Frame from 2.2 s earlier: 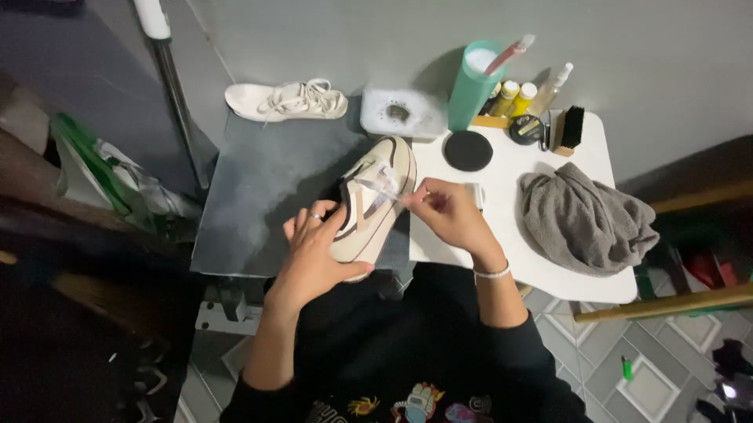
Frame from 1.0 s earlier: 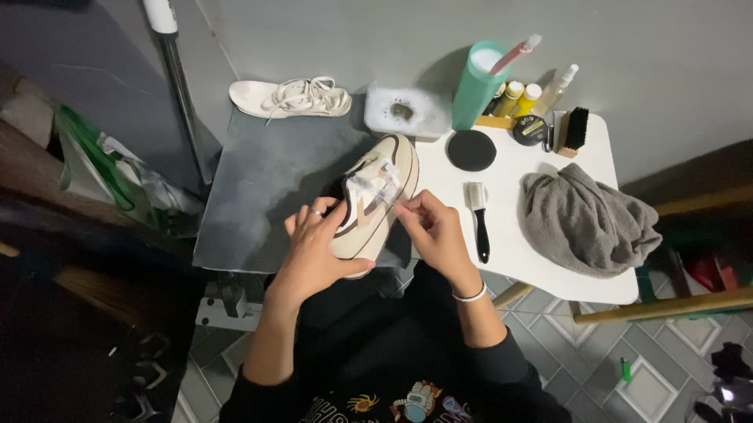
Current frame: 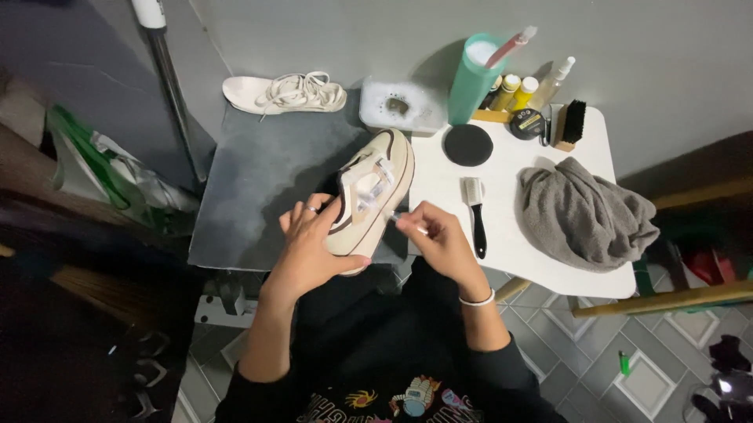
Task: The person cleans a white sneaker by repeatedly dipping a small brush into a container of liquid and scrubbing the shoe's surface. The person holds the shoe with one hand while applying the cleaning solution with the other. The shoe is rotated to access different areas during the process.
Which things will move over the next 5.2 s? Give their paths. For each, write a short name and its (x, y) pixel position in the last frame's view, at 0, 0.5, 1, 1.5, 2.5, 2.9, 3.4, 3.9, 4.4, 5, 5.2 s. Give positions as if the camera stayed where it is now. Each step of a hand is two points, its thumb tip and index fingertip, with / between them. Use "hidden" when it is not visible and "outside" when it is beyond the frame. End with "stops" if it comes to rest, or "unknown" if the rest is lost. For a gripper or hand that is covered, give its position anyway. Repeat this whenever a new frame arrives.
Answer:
small clear-white toothbrush: (388, 214) (392, 197) (379, 233) (388, 218) (404, 192) (414, 184) (400, 187) (402, 197) (412, 194) (410, 180) (407, 183)
right hand: (399, 223)/(404, 228) (404, 208)/(409, 213) (391, 241)/(396, 246) (400, 229)/(402, 235) (414, 209)/(418, 213) (426, 193)/(432, 197) (415, 193)/(420, 201) (414, 209)/(418, 217) (427, 208)/(433, 212) (420, 193)/(429, 194) (416, 198)/(423, 203)

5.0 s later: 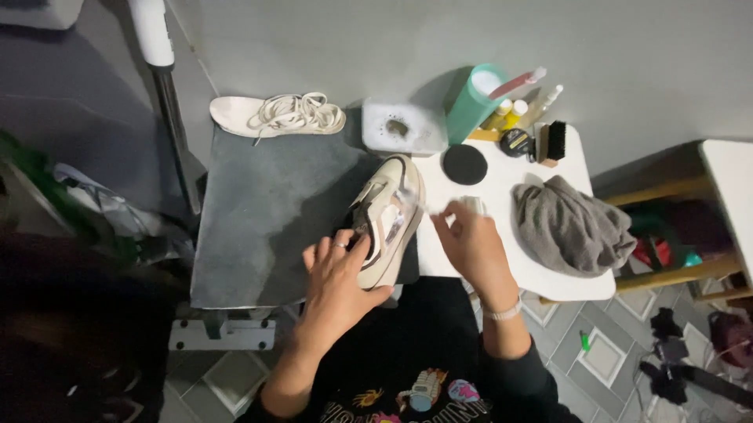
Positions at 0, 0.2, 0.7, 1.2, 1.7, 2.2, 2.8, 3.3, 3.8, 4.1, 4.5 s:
cream sneaker with dark trim: (386, 220) (385, 220) (391, 220) (399, 224) (403, 223) (397, 224) (387, 223) stops
small clear-white toothbrush: (425, 208) (422, 212) (432, 213) (437, 201) (444, 220) (440, 229) (419, 212) (419, 208) (420, 203) (412, 226) (405, 243)
left hand: (387, 293)/(368, 241) (384, 292)/(364, 241) (390, 290)/(373, 247) (400, 294)/(388, 251) (405, 292)/(394, 252) (403, 293)/(385, 255) (392, 285)/(361, 233) (387, 283)/(361, 236) (387, 283)/(360, 242) (386, 283)/(362, 242) (386, 285)/(360, 234)
right hand: (436, 221)/(443, 221) (434, 227)/(438, 230) (443, 227)/(451, 236) (449, 215)/(449, 215) (461, 231)/(460, 236) (453, 236)/(455, 243) (432, 223)/(432, 223) (433, 220)/(431, 218) (433, 214)/(439, 217) (430, 237)/(432, 240) (423, 256)/(422, 263)

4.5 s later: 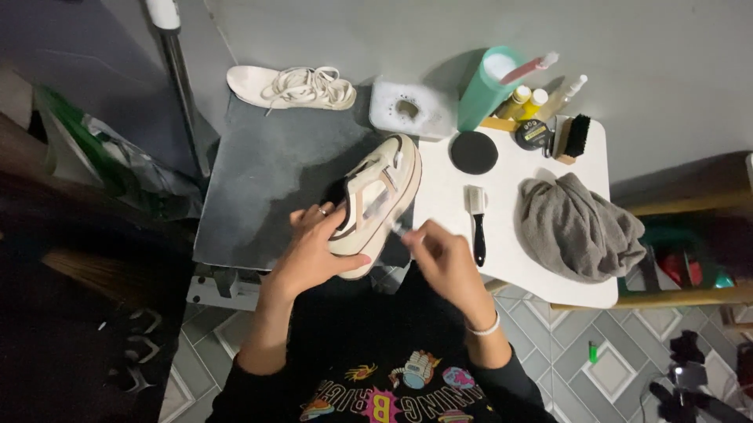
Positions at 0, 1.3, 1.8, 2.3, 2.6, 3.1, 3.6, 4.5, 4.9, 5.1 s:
small clear-white toothbrush: (392, 226) (375, 223) (385, 223) (414, 192) (433, 122) (423, 114) (424, 110) (424, 114) (424, 142) (412, 181)
right hand: (408, 240)/(407, 247) (389, 234)/(393, 237) (397, 234)/(401, 237) (429, 200)/(427, 203) (448, 133)/(451, 129) (434, 122)/(435, 118) (437, 116)/(440, 113) (434, 121)/(439, 119) (438, 153)/(438, 153) (430, 193)/(430, 192)

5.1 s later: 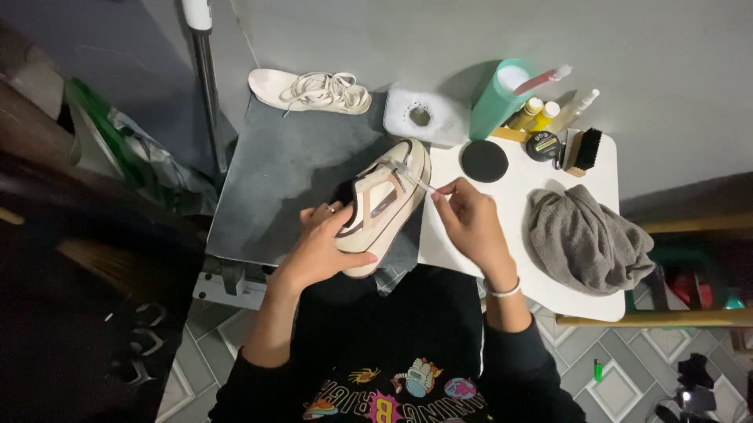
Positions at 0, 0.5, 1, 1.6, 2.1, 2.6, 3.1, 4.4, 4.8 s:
small clear-white toothbrush: (421, 184) (414, 211) (402, 224) (408, 213) (424, 199) (418, 190) (419, 182) (424, 174) (435, 166)
right hand: (439, 197)/(439, 196) (429, 223)/(425, 224) (414, 236)/(414, 241) (425, 222)/(423, 228) (438, 211)/(437, 209) (440, 200)/(439, 200) (435, 190)/(432, 189) (443, 182)/(440, 179) (452, 171)/(454, 168)

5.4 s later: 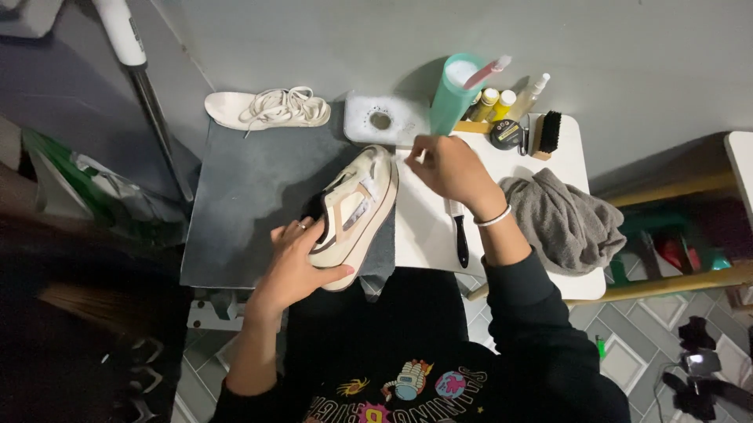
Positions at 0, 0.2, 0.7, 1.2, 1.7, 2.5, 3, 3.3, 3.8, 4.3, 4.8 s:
small clear-white toothbrush: (394, 159) (391, 165) (396, 152) (392, 148) (390, 149) (381, 156) (395, 163) (397, 178) (373, 222) (369, 246) (368, 236)
left hand: (350, 272)/(329, 219) (352, 272)/(329, 216) (353, 272)/(329, 216) (352, 271)/(329, 217) (353, 272)/(330, 220) (352, 274)/(329, 219) (351, 273)/(329, 217) (351, 274)/(327, 218) (353, 273)/(328, 237) stops
right hand: (410, 166)/(412, 160) (407, 169)/(407, 164) (410, 161)/(414, 156) (403, 154)/(408, 150) (403, 149)/(406, 146) (394, 160)/(392, 158) (417, 168)/(418, 166) (417, 188)/(417, 184) (384, 231)/(386, 237) (379, 255)/(382, 259) (381, 249)/(382, 255)

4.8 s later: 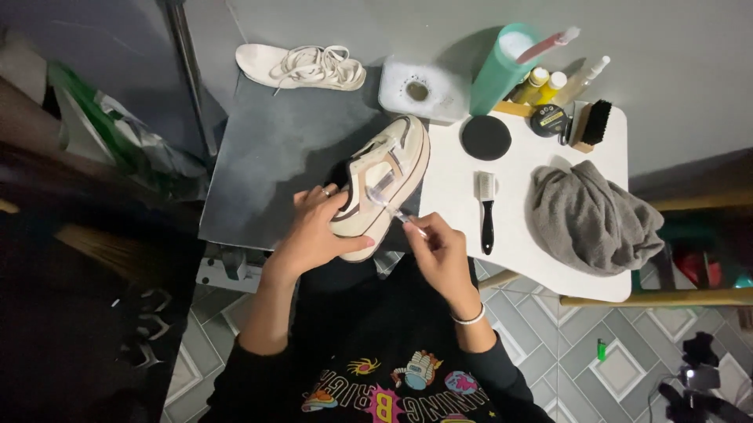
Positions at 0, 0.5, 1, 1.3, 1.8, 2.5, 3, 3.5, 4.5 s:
small clear-white toothbrush: (397, 213) (385, 220) (389, 214) (387, 207) (387, 212) (386, 189) (383, 210) (413, 200) (399, 187)
left hand: (372, 245)/(350, 207) (374, 246)/(350, 213) (372, 247)/(350, 207) (374, 244)/(350, 195) (373, 247)/(350, 187) (373, 250)/(352, 187) stops
right hand: (408, 227)/(408, 233) (395, 229)/(396, 234) (402, 219)/(403, 222) (400, 216)/(401, 216) (400, 221)/(401, 222) (400, 209)/(404, 219) (396, 221)/(397, 229) (423, 215)/(423, 221) (414, 200)/(418, 206)

